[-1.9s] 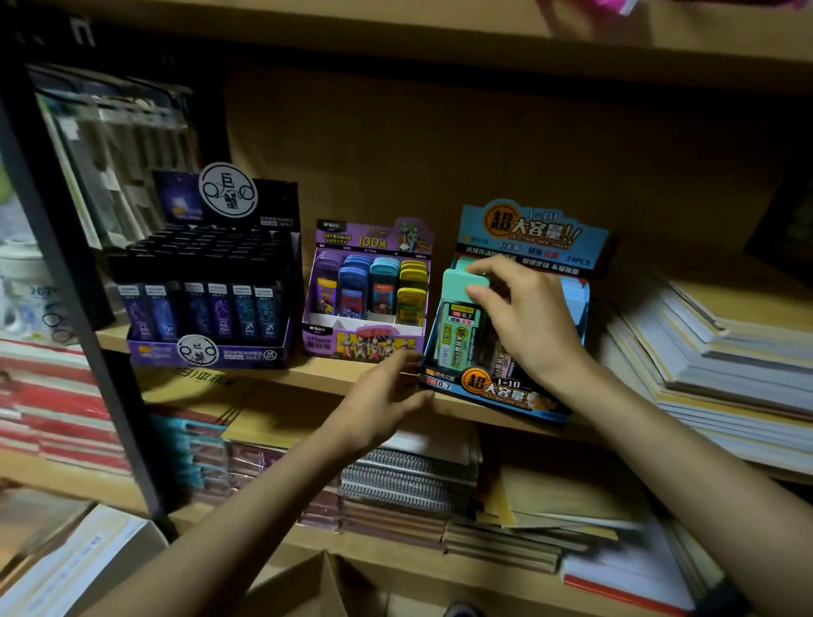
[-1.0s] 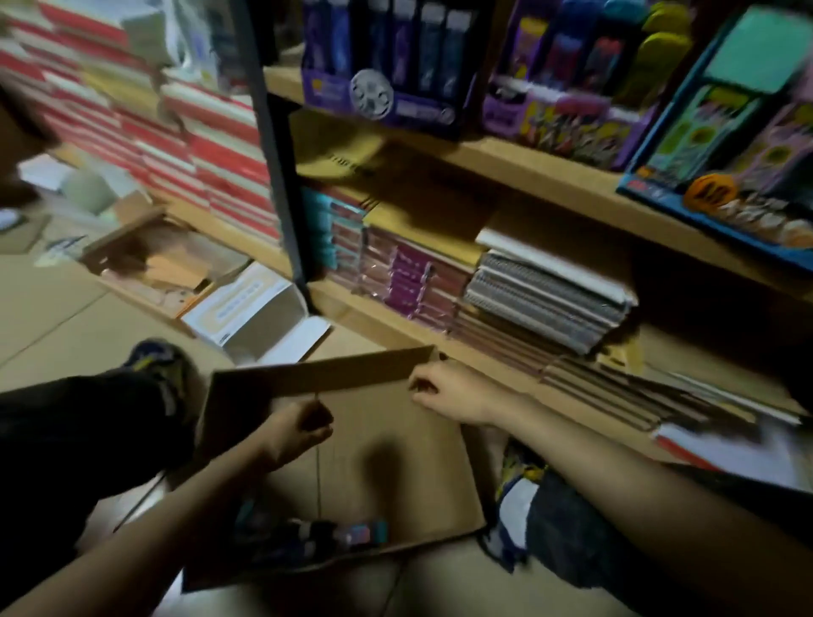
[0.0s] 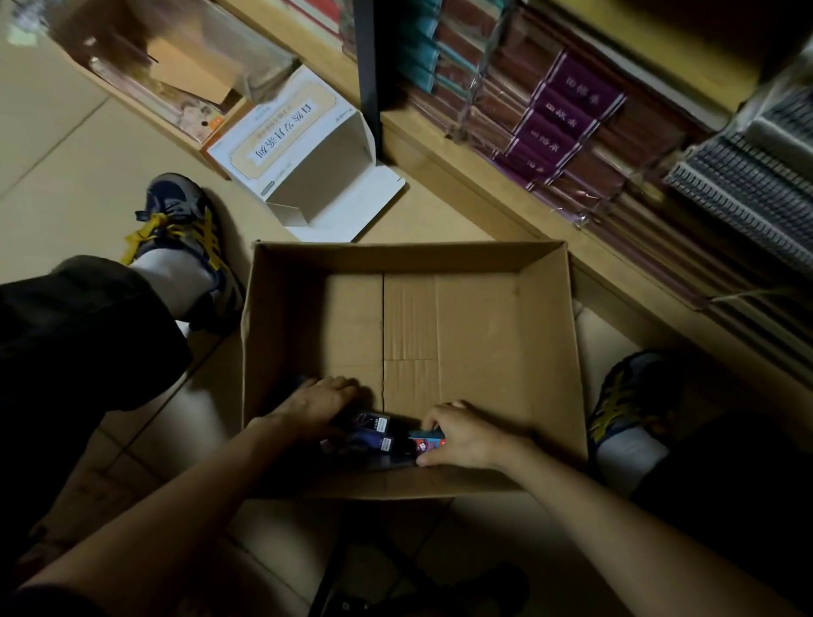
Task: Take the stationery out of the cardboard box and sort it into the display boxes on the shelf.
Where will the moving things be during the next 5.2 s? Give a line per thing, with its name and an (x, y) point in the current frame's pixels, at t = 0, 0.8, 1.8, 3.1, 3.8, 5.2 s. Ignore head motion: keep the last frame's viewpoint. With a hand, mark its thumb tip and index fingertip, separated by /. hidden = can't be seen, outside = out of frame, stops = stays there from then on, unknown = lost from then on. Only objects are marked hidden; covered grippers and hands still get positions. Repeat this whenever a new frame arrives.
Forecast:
pink-capped wide lead case: hidden (343, 427) (332, 398) (388, 368) (466, 292) hidden
teal cartoon lead case: (428, 440) (465, 376) (465, 376) (493, 373) (563, 345) hidden
teal cartoon lead case: hidden hidden hidden (470, 363) (486, 294) hidden
blue cartoon lead case: hidden (318, 428) (361, 366) (412, 364) (412, 364) hidden
slim purple lead tube with black cap: hidden (388, 449) hidden (481, 431) (481, 431) hidden
open brown cardboard box: (413, 369) (413, 369) (414, 363) (518, 276) stops
left hand: (350, 427)/(362, 387) (314, 382)/(315, 348) (262, 357)/(230, 302) (390, 355)/(387, 348) (514, 286)/(487, 260) unknown
right hand: (416, 456)/(422, 431) (399, 437)/(382, 406) (363, 433)/(339, 414) (469, 376)/(473, 365) (498, 350)/(508, 288) unknown

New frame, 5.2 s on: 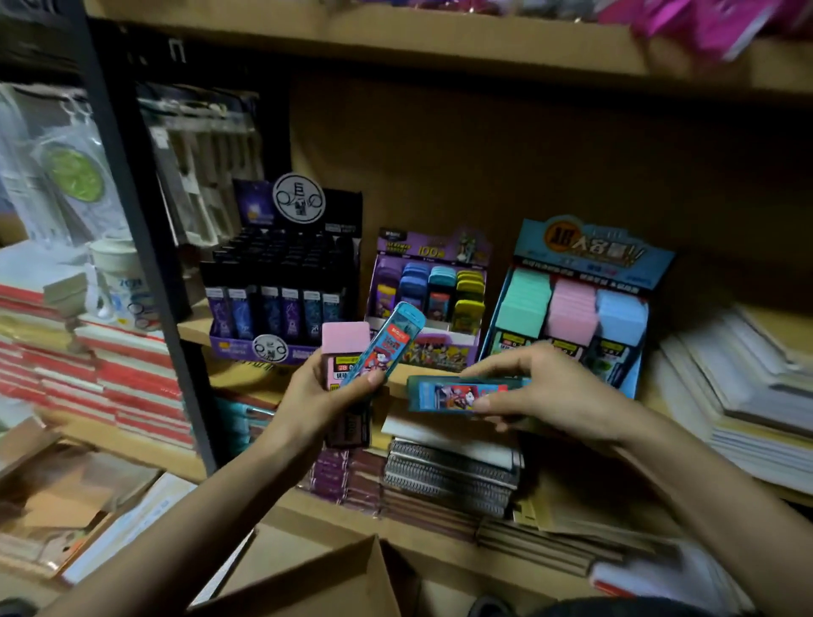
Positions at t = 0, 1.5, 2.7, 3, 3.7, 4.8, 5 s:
pink-capped wide lead case: (347, 382) (366, 363) (364, 372) (422, 369) (568, 354) stops
teal cartoon lead case: (385, 346) (401, 322) (437, 300) (437, 308) stops
left hand: (379, 380)/(369, 352) (392, 351)/(386, 330) (376, 351)/(386, 340) (441, 354)/(450, 331) (510, 376)/(483, 337) outside/(271, 611) outside
right hand: (469, 410)/(456, 387) (418, 296)/(417, 277) (436, 283)/(432, 257) (438, 317)/(431, 310) (575, 321)/(572, 318) (369, 593)/(366, 582) outside

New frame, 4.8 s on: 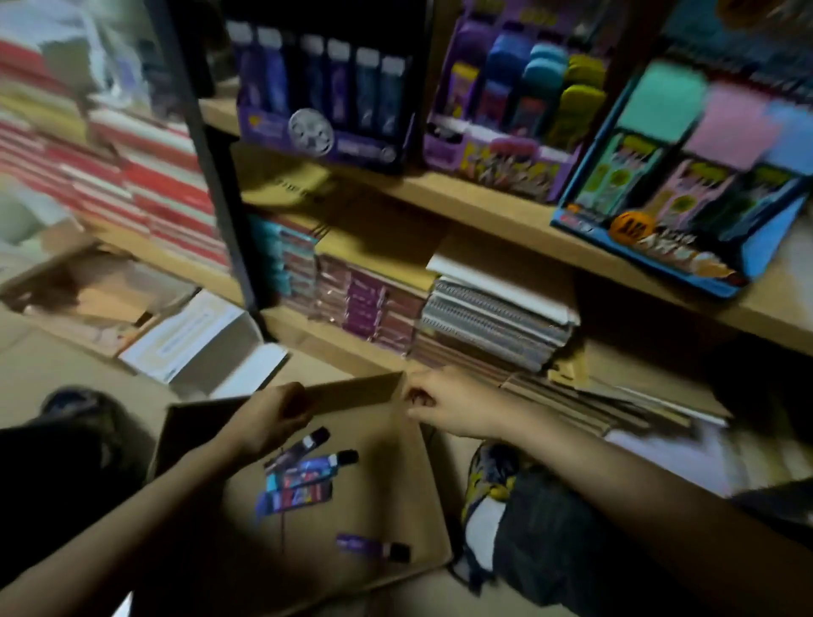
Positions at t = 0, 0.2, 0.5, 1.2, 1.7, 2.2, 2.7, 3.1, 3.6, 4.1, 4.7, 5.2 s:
teal cartoon lead case: (301, 477) (301, 477) (301, 477) (293, 456) (287, 443) (292, 466) (297, 496) (334, 460) (328, 326) (176, 151) (192, 131) (187, 126)
blue cartoon lead case: (295, 497) (295, 497) (295, 497) (295, 497) (288, 500) (296, 495) (333, 440) (338, 409) (381, 270) (206, 91) (220, 75) (213, 69)
slim purple lead tube with black cap: (373, 547) (373, 547) (366, 539) (335, 502) (306, 497) (318, 494) (353, 447) (357, 407) (403, 254) outside (303, 34) (302, 52)
slim dark red lead tube with black cap: (297, 450) (297, 450) (298, 439) (302, 422) (300, 433) (299, 443) (308, 449) (326, 382) (378, 192) (186, 15) (202, 3) outside
slim blue lead tube with black cap: (320, 464) (320, 464) (320, 464) (297, 434) (301, 436) (291, 447) (296, 454) (314, 409) (315, 233) (140, 69) (164, 56) (158, 51)
left hand: (308, 413)/(308, 407) (265, 487)/(260, 472) (296, 492)/(286, 449) (303, 442)/(295, 441) (294, 456)/(291, 431) (296, 467)/(289, 458) (320, 460)/(319, 457) (354, 415)/(346, 403) (382, 260)/(365, 225) (215, 102)/(216, 99) (227, 84)/(229, 84) (221, 78)/(222, 74)
right hand: (404, 406)/(400, 398) (363, 460)/(359, 455) (371, 550)/(373, 510) (343, 511)/(343, 499) (310, 503)/(306, 476) (323, 501)/(320, 481) (344, 470)/(357, 449) (347, 437)/(361, 422) (394, 285)/(396, 257) outside (293, 1)/outside (293, 30)/outside

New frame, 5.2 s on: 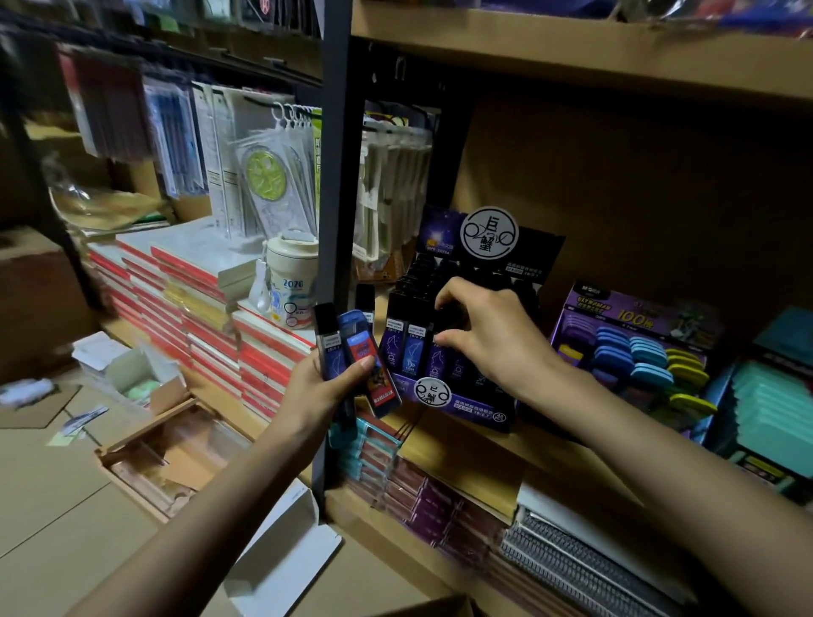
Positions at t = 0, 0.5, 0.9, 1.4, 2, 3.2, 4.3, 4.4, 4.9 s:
teal cartoon lead case: (340, 407) (359, 405) (449, 450) (495, 449) (489, 442) (308, 393) (394, 400) (407, 405) (364, 398)
blue cartoon lead case: (368, 364) (400, 353) (511, 407) (629, 336) (612, 374) stops
slim dark red lead tube with black cap: (365, 312) (397, 285) (458, 326) (538, 379) (530, 372) (473, 352) hidden hidden (459, 358)
slim blue lead tube with black cap: (332, 351) (354, 341) (458, 380) (508, 387) (501, 381) (314, 343) (428, 348) (442, 356) (513, 341)
left hand: (369, 361)/(368, 354) (402, 352)/(402, 335) (506, 400)/(506, 380) (556, 407)/(551, 407) (544, 399)/(543, 398) (335, 330)/(343, 346) (434, 346)/(455, 355) (450, 353)/(474, 363) (392, 343)/(403, 346)
right hand: (432, 335)/(435, 303) (419, 315)/(427, 308) (500, 373)/(511, 352) (627, 323)/(654, 309) (604, 339)/(611, 332) (484, 309)/(484, 297) (476, 311)/(461, 301) (469, 322)/(462, 308) (536, 305)/(540, 293)

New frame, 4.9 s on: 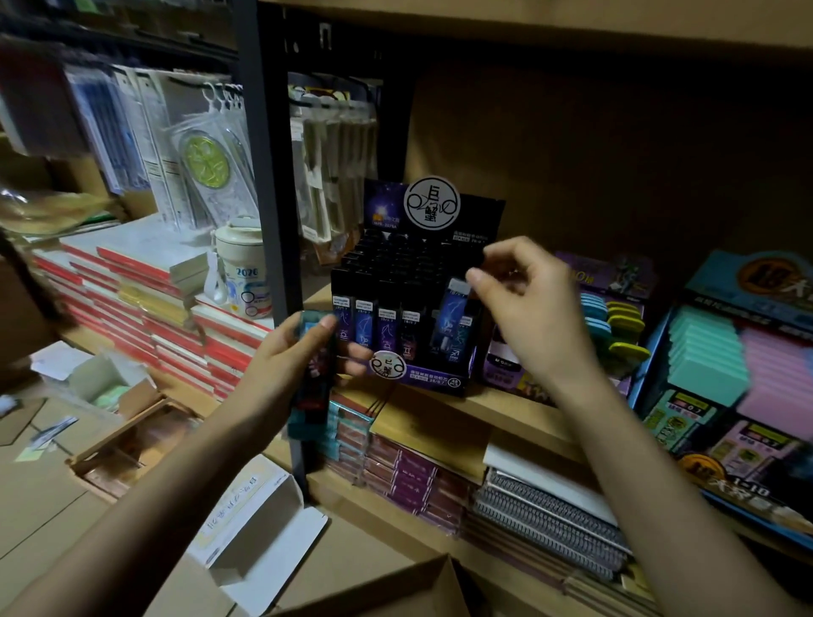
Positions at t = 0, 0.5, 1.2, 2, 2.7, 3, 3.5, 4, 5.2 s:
teal cartoon lead case: (313, 375) (307, 376) (435, 387) (619, 340) (592, 338) (588, 341) (587, 356) stops
slim blue lead tube with black cap: (453, 305) (436, 333) stops
purple cartoon display box: (574, 331) (574, 331) (574, 331) (574, 331) (574, 331) (574, 331) (567, 341) (565, 340) (560, 343)
yellow cartoon lead case: (622, 360) (622, 360) (622, 360) (622, 360) (622, 360) (622, 360) (622, 360) (612, 351) (634, 377)
left hand: (332, 318)/(347, 320) (323, 321)/(338, 324) (457, 332)/(466, 338) (575, 360)/(549, 362) (543, 389)/(537, 373) (536, 381)/(550, 364) (521, 390)/(545, 371) (530, 362)/(529, 325) (571, 410)/(579, 394)
right hand: (470, 268)/(472, 255) (445, 303)/(443, 297) (435, 413)/(429, 406) (652, 313)/(652, 303) (583, 316)/(595, 297) (579, 321)/(590, 296) (620, 335)/(622, 323) (621, 313)/(605, 306) (651, 474)/(657, 450)

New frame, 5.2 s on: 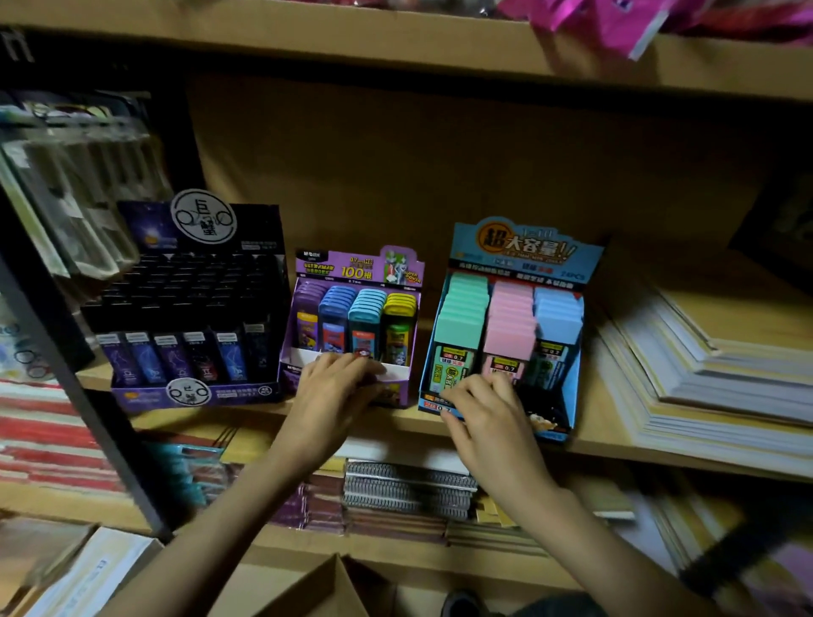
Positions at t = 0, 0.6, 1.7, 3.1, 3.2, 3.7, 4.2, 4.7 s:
left hand: (377, 386)/(382, 370) (456, 344)/(451, 333) (466, 297)/(451, 273) (338, 326)/(355, 308) (300, 341)/(316, 323) (340, 386)/(349, 374) (345, 386)/(349, 384) (396, 383)/(394, 358)
right hand: (444, 421)/(445, 399) (514, 357)/(520, 343) (578, 309)/(578, 293) (441, 318)/(451, 280) (412, 315)/(419, 279) (383, 318)/(392, 295) (399, 326)/(390, 306) (480, 400)/(488, 392)

